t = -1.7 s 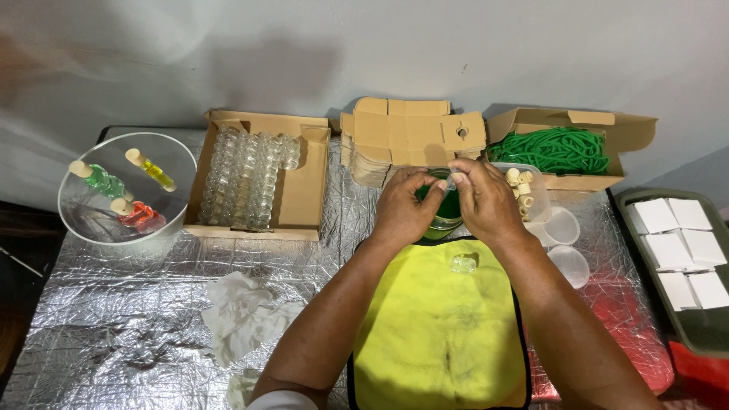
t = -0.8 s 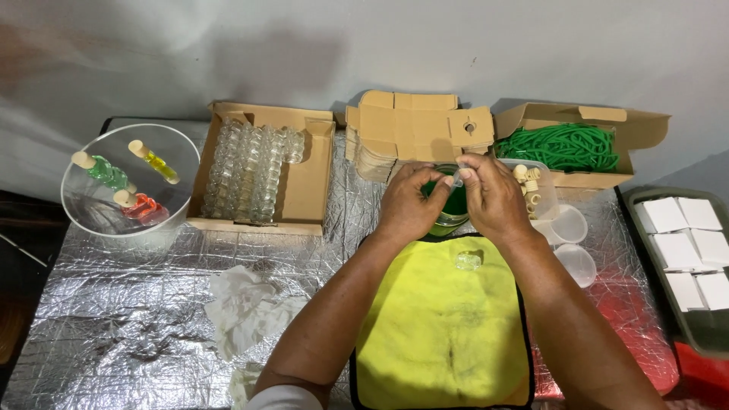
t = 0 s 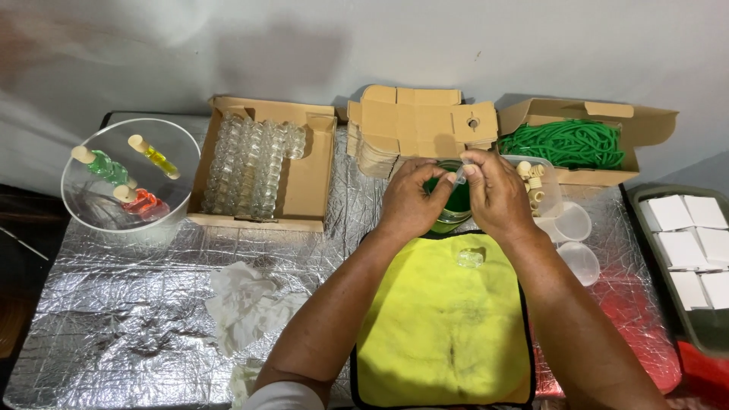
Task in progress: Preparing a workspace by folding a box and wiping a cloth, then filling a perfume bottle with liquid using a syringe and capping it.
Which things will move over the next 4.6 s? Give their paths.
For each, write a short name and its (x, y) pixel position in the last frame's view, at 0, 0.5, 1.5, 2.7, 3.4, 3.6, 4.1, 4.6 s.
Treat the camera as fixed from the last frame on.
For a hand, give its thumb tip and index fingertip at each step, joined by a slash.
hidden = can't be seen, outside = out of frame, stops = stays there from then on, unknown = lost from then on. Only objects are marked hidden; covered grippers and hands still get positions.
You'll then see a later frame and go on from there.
clear plastic syringe: (460, 175) (460, 175) (460, 175) (462, 176) (462, 176) (462, 176) (462, 176) (475, 169)
left hand: (450, 179)/(449, 175) (451, 180)/(449, 176) (450, 180)/(449, 177) (450, 181)/(449, 177) (450, 181)/(449, 178) (449, 180)/(449, 178) (445, 170)/(446, 177) (441, 166)/(451, 177)
right hand: (470, 166)/(462, 155) (472, 166)/(464, 155) (471, 165)/(465, 155) (474, 165)/(467, 155) (474, 165)/(466, 155) (474, 165)/(467, 155) (479, 160)/(469, 151) (502, 145)/(496, 135)

